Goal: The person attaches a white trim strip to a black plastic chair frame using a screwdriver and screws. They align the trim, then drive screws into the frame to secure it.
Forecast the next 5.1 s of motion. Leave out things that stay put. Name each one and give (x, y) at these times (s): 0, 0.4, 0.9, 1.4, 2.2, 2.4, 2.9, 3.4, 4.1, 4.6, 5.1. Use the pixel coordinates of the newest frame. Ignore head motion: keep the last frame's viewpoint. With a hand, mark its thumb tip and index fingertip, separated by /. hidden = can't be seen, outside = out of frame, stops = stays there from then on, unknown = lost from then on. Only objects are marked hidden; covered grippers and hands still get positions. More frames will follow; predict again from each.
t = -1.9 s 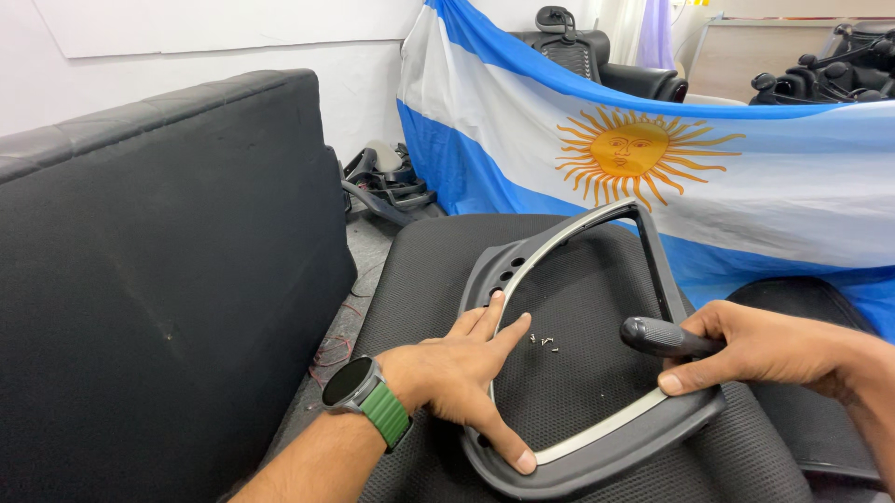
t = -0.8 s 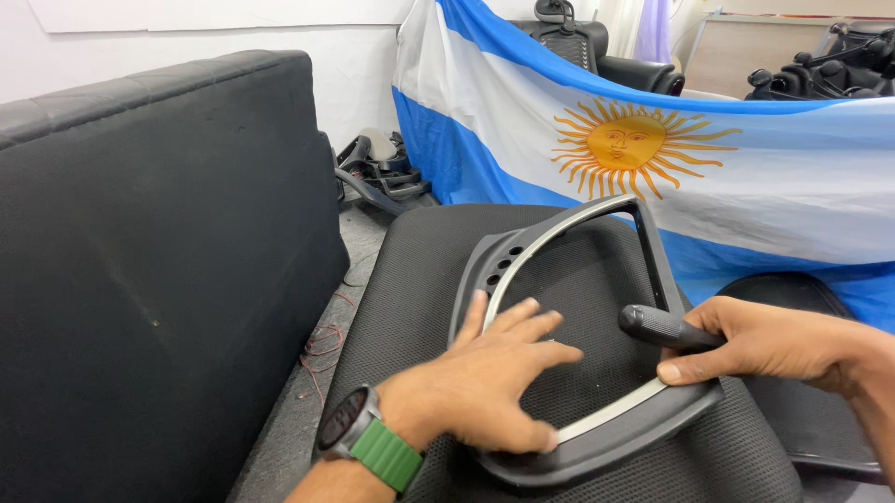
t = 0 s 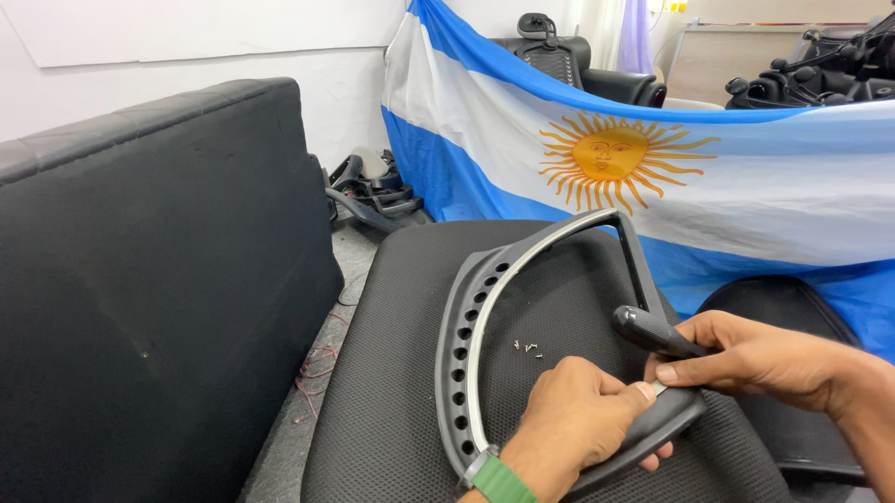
black plastic chair armrest frame with white trim: (485, 284) (487, 282) (490, 281) (489, 265) (469, 268) (467, 265) (474, 268) (474, 267) (474, 266) (473, 267) (465, 282)
black-handled screwdriver: (668, 338) (677, 332) (679, 334) (679, 331) (683, 264) (670, 227) (651, 203) (650, 196) stops
left hand: (655, 388)/(654, 434) (665, 379)/(681, 440) (677, 376)/(690, 449) (554, 307)/(570, 311) (551, 229)/(558, 225) (553, 228)/(555, 223) (559, 229)/(558, 226) (559, 232)/(559, 225) (563, 233)/(572, 217) (554, 237)/(555, 238) (528, 258)/(527, 260)
right hand: (657, 372)/(656, 381) (666, 371)/(668, 390) (668, 373)/(674, 388) (672, 368)/(668, 386) (658, 267)/(645, 283) (645, 221)/(650, 237) (619, 202)/(629, 218) (619, 203)/(629, 218) (608, 207)/(625, 222) (609, 210)/(627, 225) (610, 215)/(631, 231)

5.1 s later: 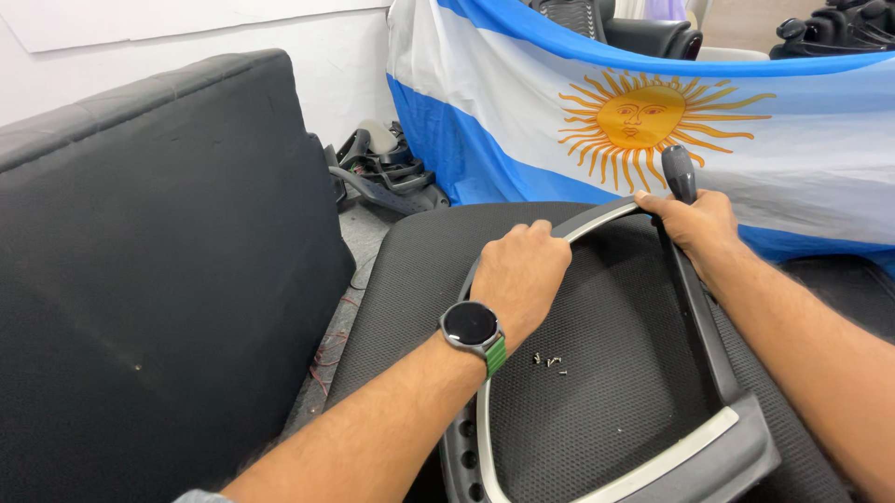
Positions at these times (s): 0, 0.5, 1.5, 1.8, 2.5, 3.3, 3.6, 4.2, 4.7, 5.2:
black plastic chair armrest frame with white trim: (473, 284) (505, 258) (508, 276) (505, 277) (489, 296) (494, 298) stops
black-handled screwdriver: (681, 180) (679, 183) (685, 181) (683, 182) (660, 210) (650, 241) (647, 243) stops
left hand: (545, 260)/(544, 261) (508, 302)/(509, 302) (495, 335)/(492, 325) (492, 344)/(497, 338) (471, 358)/(418, 291) (484, 342)/(493, 350) (488, 345)/(493, 358) (692, 407)/(678, 417) (726, 416)/(732, 478) (716, 438)/(739, 481)
right hand: (639, 199)/(664, 216) (637, 201)/(664, 219) (641, 199)/(670, 217) (639, 200)/(670, 219) (633, 225)/(654, 232) (624, 257)/(639, 273) (620, 258)/(636, 275) stops

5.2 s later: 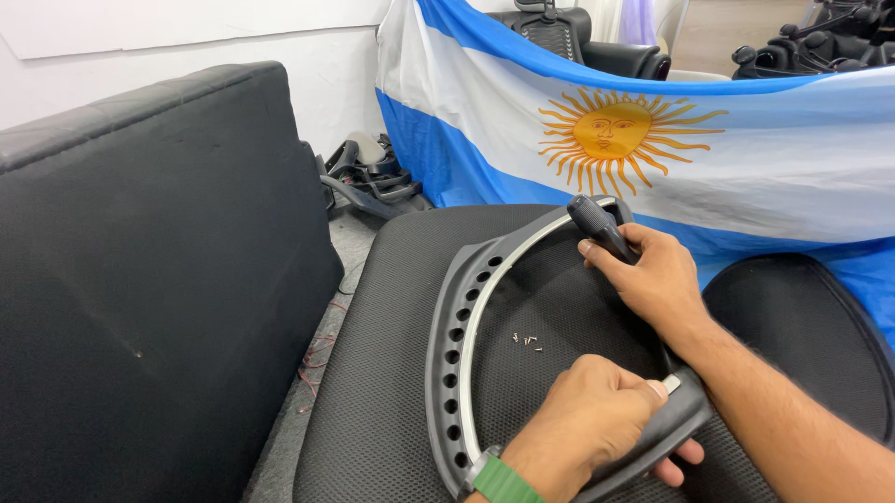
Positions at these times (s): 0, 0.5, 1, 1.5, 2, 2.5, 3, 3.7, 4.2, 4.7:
black plastic chair armrest frame with white trim: (477, 285) (473, 285) (471, 284) (476, 283) (589, 163) (656, 304) (651, 371) (649, 374) (640, 390) (642, 390)
black-handled screwdriver: (606, 235) (610, 231) (608, 231) (666, 218) (721, 210) (776, 181) (715, 242) (706, 197) (512, 298) (524, 295)
left hand: (665, 388)/(684, 425) (712, 422)/(628, 415) (660, 405)/(647, 394) (665, 412)/(639, 373) (560, 244)/(529, 203) (377, 178)/(433, 178) (437, 297)/(470, 313) (441, 329)/(447, 350) (439, 341)/(453, 341) (442, 340)/(456, 338)
right hand: (586, 249)/(600, 260) (587, 246)/(602, 261) (584, 246)/(600, 263) (639, 222)/(644, 241) (683, 193)/(679, 216) (738, 177)/(733, 199) (685, 255)/(699, 291) (679, 223)/(688, 227) (509, 328)/(513, 312) (530, 329)/(517, 319)

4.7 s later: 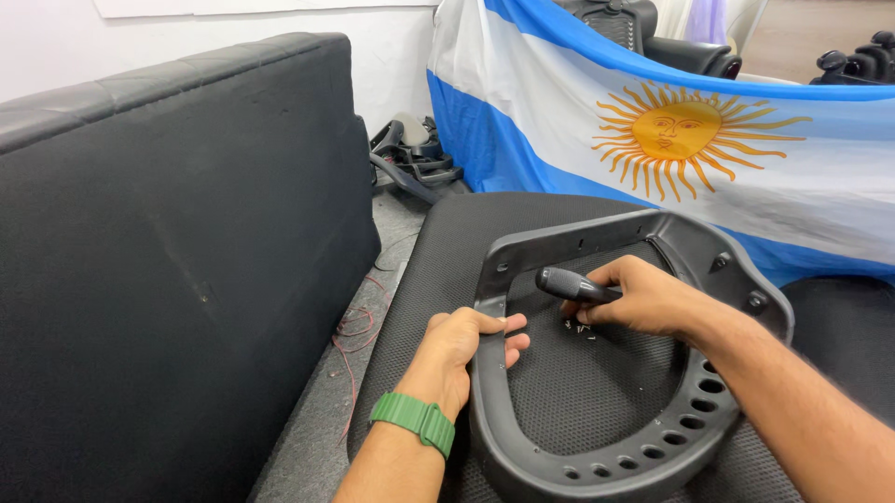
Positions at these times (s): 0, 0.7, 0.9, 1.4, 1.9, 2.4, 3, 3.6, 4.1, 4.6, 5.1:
black plastic chair armrest frame with white trim: (706, 394) (700, 396) (698, 395) (700, 395) (689, 387) (684, 400) (676, 404) stops
black-handled screwdriver: (580, 288) (569, 305) (567, 305) (576, 286) (574, 258) (523, 237) (518, 268) (522, 273) (514, 285) stops
left hand: (497, 322)/(508, 323) (496, 318)/(501, 321) (496, 316)/(501, 318) (494, 310)/(503, 318) (489, 304)/(497, 312) (485, 302)/(496, 310) (486, 304)/(499, 308) stops
right hand: (583, 322)/(570, 311) (568, 337)/(571, 323) (564, 335)/(571, 316) (566, 309)/(572, 290) (563, 275)/(562, 262) (506, 263)/(503, 254) (518, 288)/(512, 268) (513, 293)/(511, 279) (514, 300)/(511, 294) stops

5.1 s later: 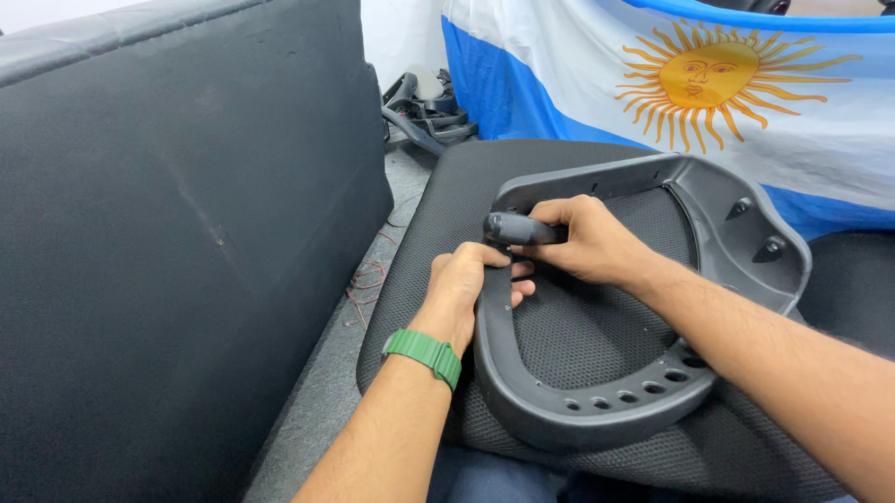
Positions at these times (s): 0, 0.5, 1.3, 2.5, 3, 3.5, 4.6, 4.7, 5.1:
black-handled screwdriver: (529, 231) (632, 166) (625, 156) (581, 149) stops
right hand: (522, 250)/(523, 247) (590, 153)/(584, 170) (591, 147)/(598, 170) (543, 183)/(583, 134) (537, 185)/(576, 134) stops

